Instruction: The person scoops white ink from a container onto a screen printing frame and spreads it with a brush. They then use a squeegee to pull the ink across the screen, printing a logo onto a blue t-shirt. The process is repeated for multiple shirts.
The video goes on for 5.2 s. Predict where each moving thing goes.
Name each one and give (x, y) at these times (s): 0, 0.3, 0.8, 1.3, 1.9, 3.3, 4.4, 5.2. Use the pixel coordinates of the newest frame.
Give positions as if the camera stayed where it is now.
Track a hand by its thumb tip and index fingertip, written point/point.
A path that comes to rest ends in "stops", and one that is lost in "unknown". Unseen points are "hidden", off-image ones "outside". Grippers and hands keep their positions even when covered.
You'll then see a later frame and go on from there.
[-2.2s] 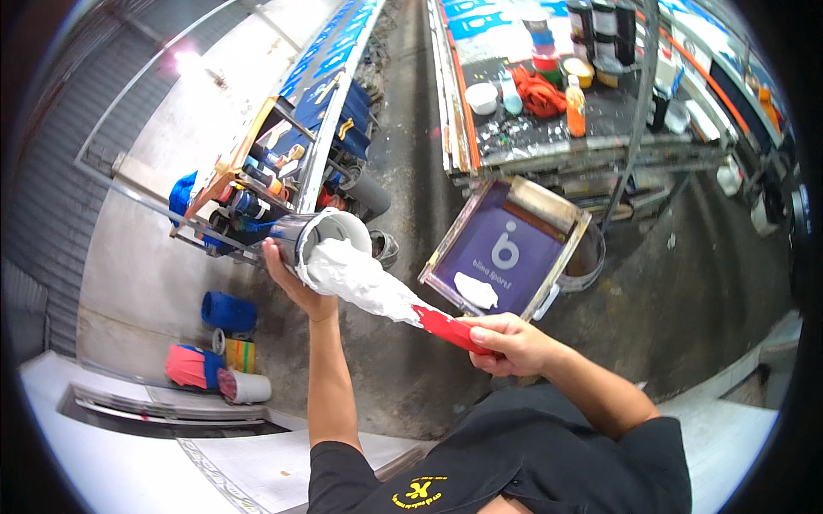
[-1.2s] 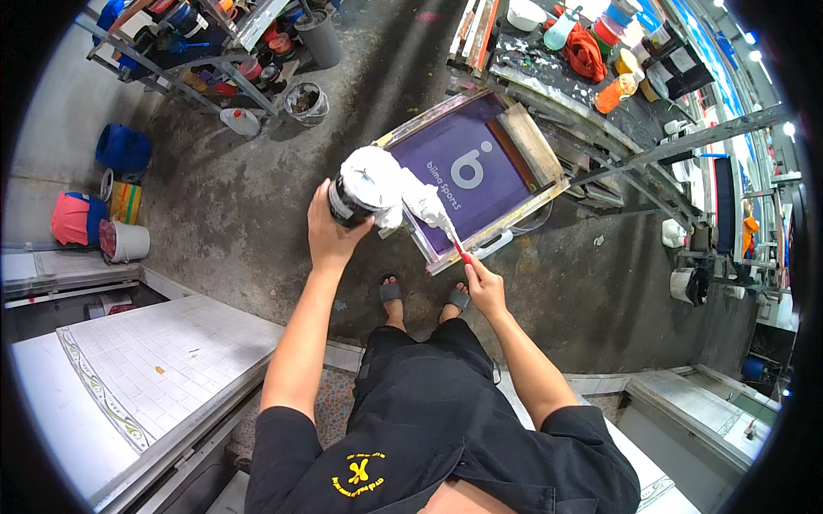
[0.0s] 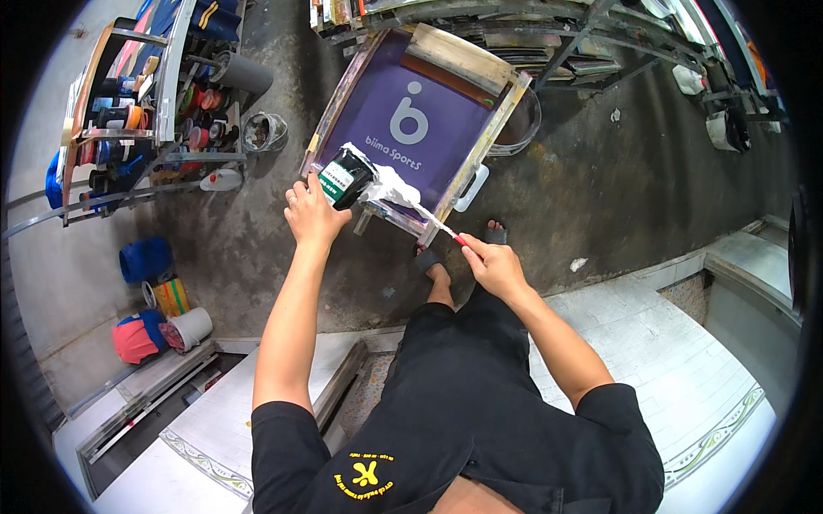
black container of white ink: (345, 177) (344, 180) (328, 192) (341, 216) (308, 216) (246, 198) (256, 194) (256, 217)
red-handled ink spatula: (430, 217) (433, 217) (434, 211) (391, 240) (355, 252) (389, 223) (355, 217) (402, 228)
left hand: (341, 213)/(312, 176) (350, 217)/(314, 192) (343, 215)/(312, 196) (347, 247)/(302, 211) (336, 243)/(289, 226) (272, 228)/(230, 204) (284, 219)/(226, 194) (254, 247)/(253, 220)
right hand: (466, 249)/(462, 235) (465, 249)/(462, 235) (467, 247)/(459, 232) (430, 253)/(421, 235) (428, 289)/(402, 260) (439, 247)/(420, 241) (431, 241)/(402, 235) (475, 249)/(448, 244)

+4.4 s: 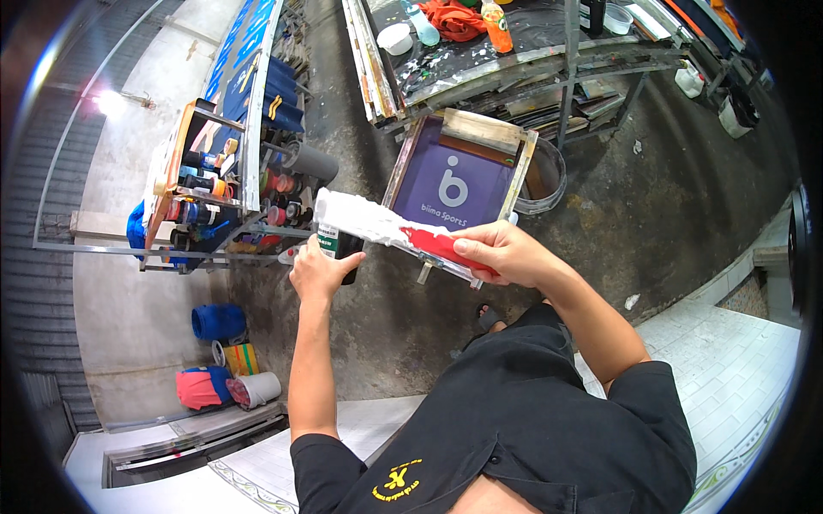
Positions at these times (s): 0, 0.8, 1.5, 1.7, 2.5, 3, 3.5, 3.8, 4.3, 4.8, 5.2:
black container of white ink: (339, 240) (341, 253) (344, 249) (346, 256) (359, 263) (337, 271) (277, 283) (282, 265) (297, 243) (316, 236) (292, 236)
red-handled ink spatula: (409, 234) (443, 246) (461, 218) (440, 251) (409, 261) (348, 254) (312, 269) (335, 252) (355, 258) (356, 220) (408, 246)
left hand: (361, 258)/(316, 240) (340, 270)/(338, 259) (351, 278)/(309, 235) (338, 278)/(308, 235) (358, 292)/(329, 246) (347, 294)/(309, 247) (273, 278)/(239, 261) (287, 273)/(244, 252) (325, 264)/(276, 251) (342, 258)/(292, 241) (322, 256)/(273, 247)
right hand: (458, 244)/(442, 248) (494, 253)/(478, 257) (530, 232)/(512, 229) (517, 253)/(497, 238) (436, 261)/(430, 264) (390, 257)/(395, 244) (370, 308)/(369, 291) (390, 277)/(373, 256) (419, 297)/(387, 269) (397, 240)/(375, 238) (456, 257)/(438, 257)

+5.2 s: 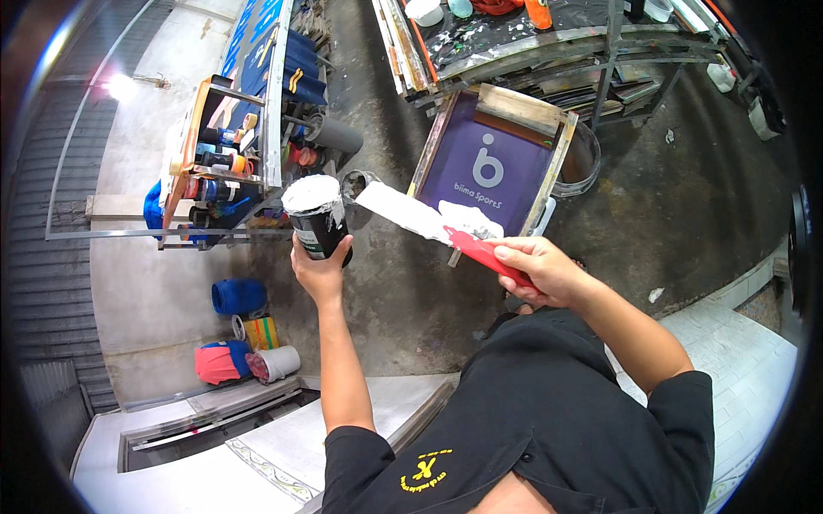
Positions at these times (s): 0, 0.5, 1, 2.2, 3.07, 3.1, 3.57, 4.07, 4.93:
black container of white ink: (318, 217) (324, 215) (336, 228) (277, 246) (290, 251) (289, 251) (292, 244) (292, 235) (401, 352)
red-handled ink spatula: (446, 234) (439, 227) (443, 223) hidden (334, 265) (329, 260) (357, 267) (367, 266) (475, 220)
left hand: (350, 238)/(297, 229) (356, 240)/(301, 224) (345, 253)/(299, 226) (312, 267)/(283, 238) (287, 259)/(243, 233) (288, 259)/(244, 233) (277, 249)/(247, 233) (302, 236)/(249, 252) (421, 352)/(404, 355)
right hand: (498, 249)/(478, 246) (489, 242)/(470, 237) (504, 239)/(484, 222) (383, 280)/(384, 268) (376, 281)/(381, 259) (373, 277)/(378, 253) (390, 279)/(371, 267) (435, 277)/(414, 270) (495, 226)/(485, 213)

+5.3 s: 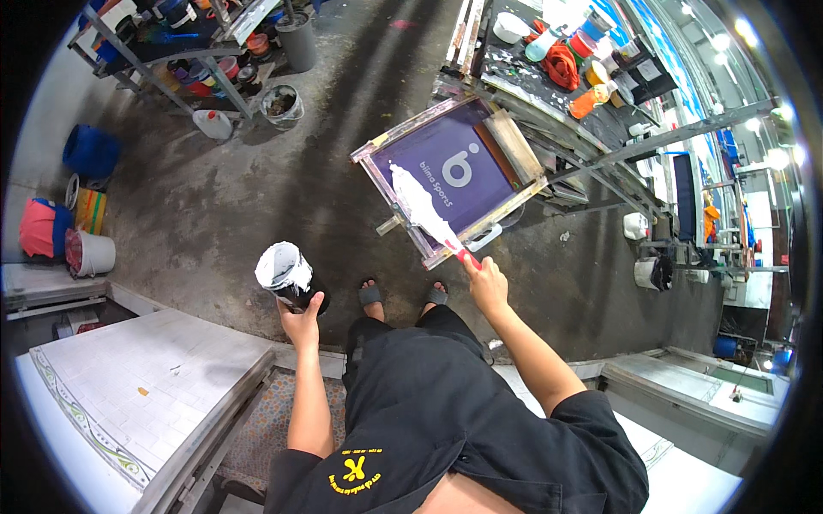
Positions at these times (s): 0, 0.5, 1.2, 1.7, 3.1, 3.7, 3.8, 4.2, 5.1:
black container of white ink: (291, 279) (304, 251) (304, 261) (302, 257) (296, 278) (374, 202) (391, 191) (411, 180) (403, 156)
red-handled ink spatula: (446, 236) (447, 237) (448, 243) (431, 204) (435, 242) (490, 224) (492, 217) (478, 214) (495, 231)
left hand: (320, 293)/(289, 284) (332, 275)/(300, 255) (329, 285)/(301, 266) (327, 283)/(298, 263) (324, 304)/(289, 283) (368, 235)/(345, 190) (387, 224)/(365, 178) (411, 216)/(387, 172) (398, 191)/(377, 140)
right hand: (473, 275)/(464, 254) (469, 285)/(471, 268) (466, 288)/(467, 276) (447, 227)/(444, 214) (451, 265)/(442, 261) (520, 254)/(507, 246) (531, 247)/(521, 236) (516, 257)/(510, 237) (515, 261)/(501, 256)

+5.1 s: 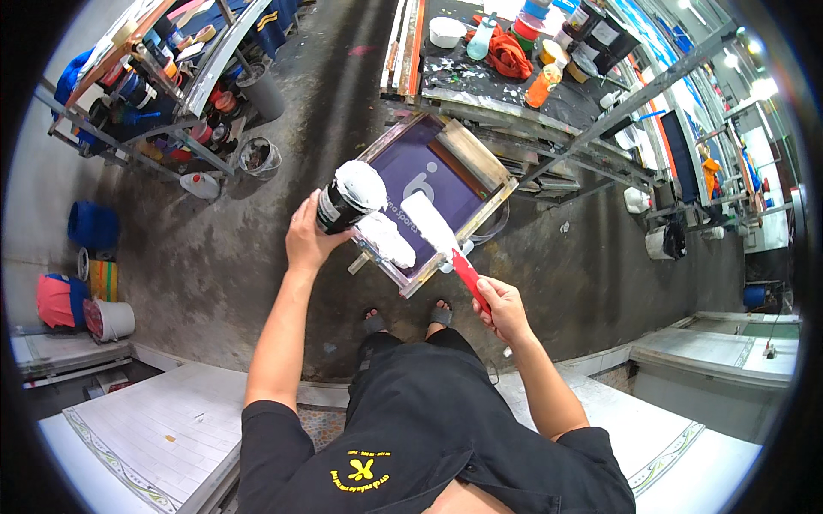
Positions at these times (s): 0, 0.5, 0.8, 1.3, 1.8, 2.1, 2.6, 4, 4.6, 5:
black container of white ink: (348, 198) (321, 209) (291, 271) (285, 312) (284, 311) (292, 292) (325, 244) (296, 318) (324, 311) (314, 320)
red-handled ink spatula: (453, 253) (452, 266) (433, 284) (415, 277) (400, 265) (409, 260) (443, 253) (428, 257) (417, 229) (414, 260)
left hand: (352, 232)/(320, 189) (321, 241)/(291, 205) (314, 295)/(273, 277) (312, 331)/(272, 319) (309, 332)/(267, 319) (312, 317)/(272, 300) (329, 273)/(296, 240) (326, 326)/(300, 327) (357, 313)/(333, 318) (345, 324)/(321, 326)
right hand: (478, 279)/(465, 277) (480, 291)/(470, 287) (465, 311)/(462, 308) (438, 301)/(435, 300) (418, 278)/(412, 286) (434, 277)/(428, 284) (479, 279)/(467, 279) (472, 291)/(462, 276) (454, 248)/(445, 234) (456, 291)/(446, 275)

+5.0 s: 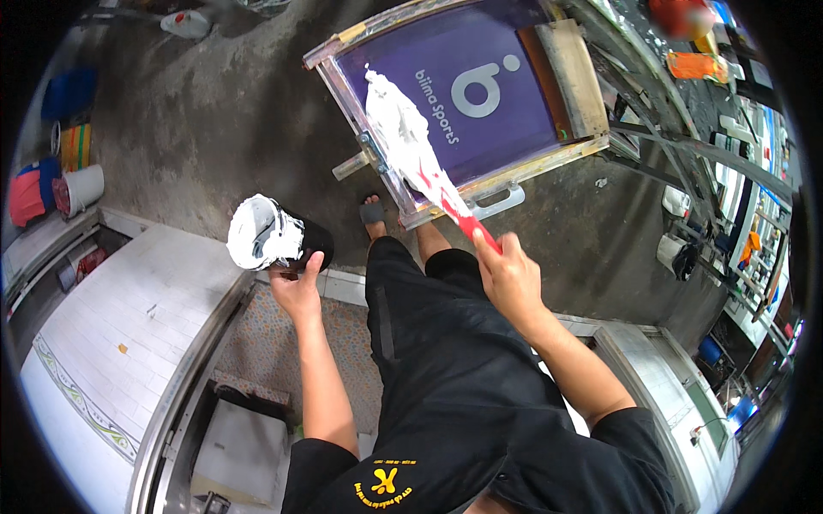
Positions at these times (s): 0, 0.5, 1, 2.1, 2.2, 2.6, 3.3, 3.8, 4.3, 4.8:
black container of white ink: (276, 236) (241, 237) (227, 252) (630, 239) (649, 239) (669, 268) (725, 98) (714, 84) stops
red-handled ink spatula: (440, 189) (411, 163) (441, 254) (675, 408) (704, 396) (750, 353) (749, 98) (739, 80) (748, 83) (748, 83)
left hand: (317, 251)/(286, 243) (292, 252)/(259, 231) (281, 261)/(241, 230) (552, 186)/(603, 151) (572, 193)/(628, 166) (616, 247)/(653, 212) (700, 112)/(699, 76) (690, 96)/(681, 54) (593, 227)/(576, 225) (373, 359)/(372, 371)
right hand: (481, 257)/(477, 230) (445, 189)/(449, 170) (471, 270)/(479, 242) (616, 339)/(593, 342) (641, 335)/(622, 339) (726, 282)/(709, 281) (569, 339)/(561, 339) (570, 339)/(560, 342) (605, 252)/(604, 244) (563, 118)/(591, 100)

